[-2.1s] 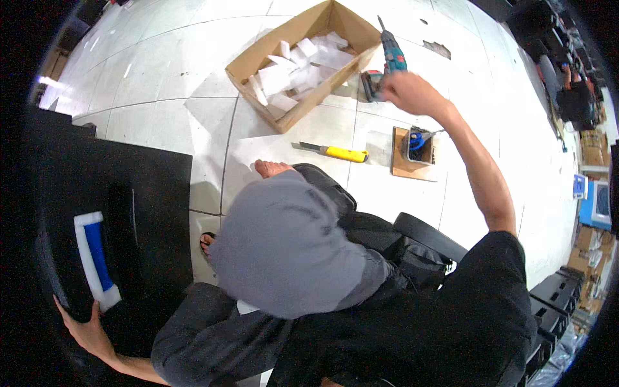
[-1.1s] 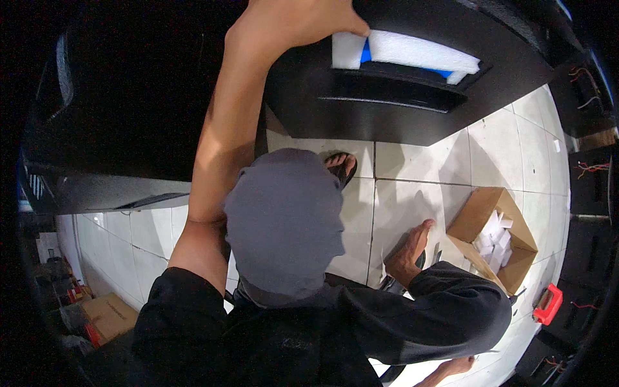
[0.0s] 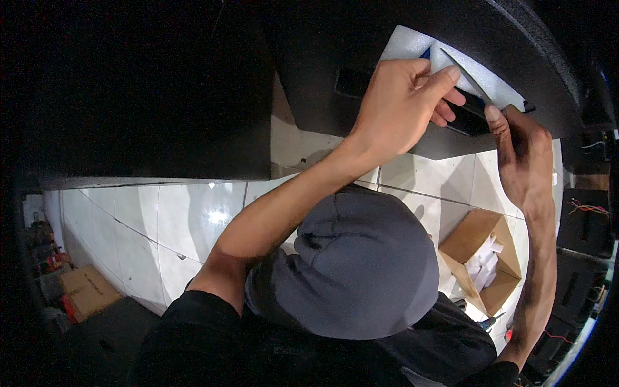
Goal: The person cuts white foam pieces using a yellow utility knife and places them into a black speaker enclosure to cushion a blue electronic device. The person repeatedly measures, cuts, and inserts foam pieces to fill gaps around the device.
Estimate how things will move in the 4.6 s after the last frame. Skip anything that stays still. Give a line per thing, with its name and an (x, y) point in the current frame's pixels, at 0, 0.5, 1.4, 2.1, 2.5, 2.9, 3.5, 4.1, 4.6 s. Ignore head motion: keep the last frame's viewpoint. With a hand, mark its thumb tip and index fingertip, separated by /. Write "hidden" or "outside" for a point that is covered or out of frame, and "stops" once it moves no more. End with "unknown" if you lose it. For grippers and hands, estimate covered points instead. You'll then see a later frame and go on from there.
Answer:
blue-handled scissors: (486, 98) (482, 86) (496, 98) (485, 79) (495, 81) (493, 87) (467, 97) (492, 105) (479, 92)
long white foam strip: (481, 80) (478, 80) (474, 83) (471, 78) (467, 74) (456, 72) (456, 69) (461, 75) (451, 72)
left hand: (458, 72)/(454, 95) (448, 75)/(437, 95) (444, 75)/(437, 96) (449, 79)/(432, 83) (429, 37)/outside (429, 41)/outside (419, 55)/outside (429, 67)/outside (438, 53)/outside
right hand: (488, 110)/(503, 136) (479, 100)/(498, 136) (490, 109)/(505, 122) (477, 89)/(495, 112) (473, 87)/(491, 102) (466, 82)/(478, 101) (448, 72)/(446, 77) (467, 88)/(479, 107) (457, 77)/(469, 101)

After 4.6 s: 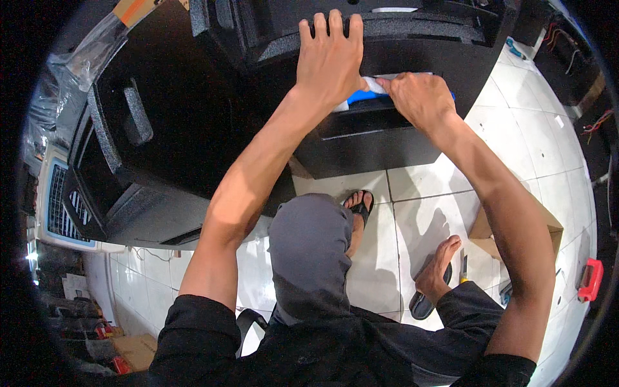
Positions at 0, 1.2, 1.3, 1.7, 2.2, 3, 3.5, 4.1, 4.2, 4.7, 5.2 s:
blue-handled scissors: (391, 83) (431, 84) (433, 82) (433, 79) (440, 94) (385, 81) (387, 75) (428, 88) (431, 86) (408, 80) (410, 78)
long white foam strip: (383, 82) (396, 79) (397, 79) (398, 77) (392, 75) (381, 76) (386, 74) (390, 76) (391, 76) (392, 78) (400, 73)
left hand: (362, 75)/(355, 15) (390, 89)/(396, 20) (392, 87)/(401, 21) (392, 75)/(403, 20) (386, 82)/(399, 26) (358, 79)/(354, 22) (357, 68)/(350, 13) (369, 82)/(356, 16) (372, 83)/(360, 15) (378, 77)/(373, 17) (388, 70)/(372, 13)
right hand: (383, 83)/(406, 94) (428, 86)/(447, 99) (431, 84)/(448, 96) (423, 80)/(444, 94) (432, 93)/(451, 113) (381, 86)/(413, 97) (379, 78)/(405, 87) (415, 91)/(437, 107) (417, 88)/(439, 104) (403, 83)/(432, 96) (399, 75)/(413, 88)

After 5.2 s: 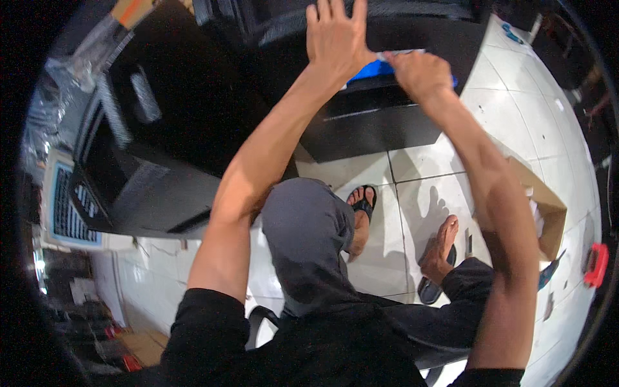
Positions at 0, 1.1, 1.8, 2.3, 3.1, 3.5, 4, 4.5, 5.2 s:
blue-handled scissors: (399, 59) (438, 64) (426, 60) (430, 67) (443, 84) (432, 147) (416, 204) stops
long white foam strip: (389, 55) (391, 60) (394, 61) (390, 56) (396, 56) (388, 59) (388, 59) (372, 61) (363, 61)
left hand: (377, 52)/(357, 0) (392, 62)/(388, 1) (397, 51)/(392, 1) (391, 53)/outside (398, 55)/outside (391, 60)/outside (344, 61)/(337, 4) (351, 52)/(342, 2) (359, 55)/(351, 6)
right hand: (387, 56)/(403, 69) (434, 67)/(458, 83) (420, 63)/(442, 79) (421, 72)/(437, 78) (445, 89)/(454, 95) (426, 170)/(434, 171) (388, 115)/(397, 94) (375, 62)/(357, 7) (362, 45)/(354, 14)

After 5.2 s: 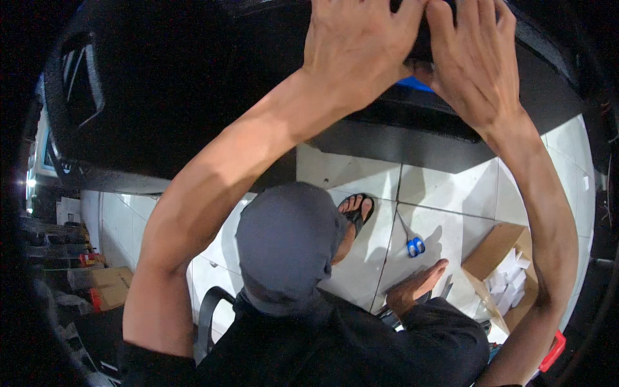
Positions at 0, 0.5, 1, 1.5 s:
long white foam strip: (418, 66) (412, 65) (440, 71) (440, 71)
left hand: (416, 57)/outside (393, 66)/outside (374, 56)/outside (369, 51)/outside
right hand: (425, 44)/outside (438, 71)/(436, 21) (420, 232)/(429, 225) (397, 241)/(411, 228)

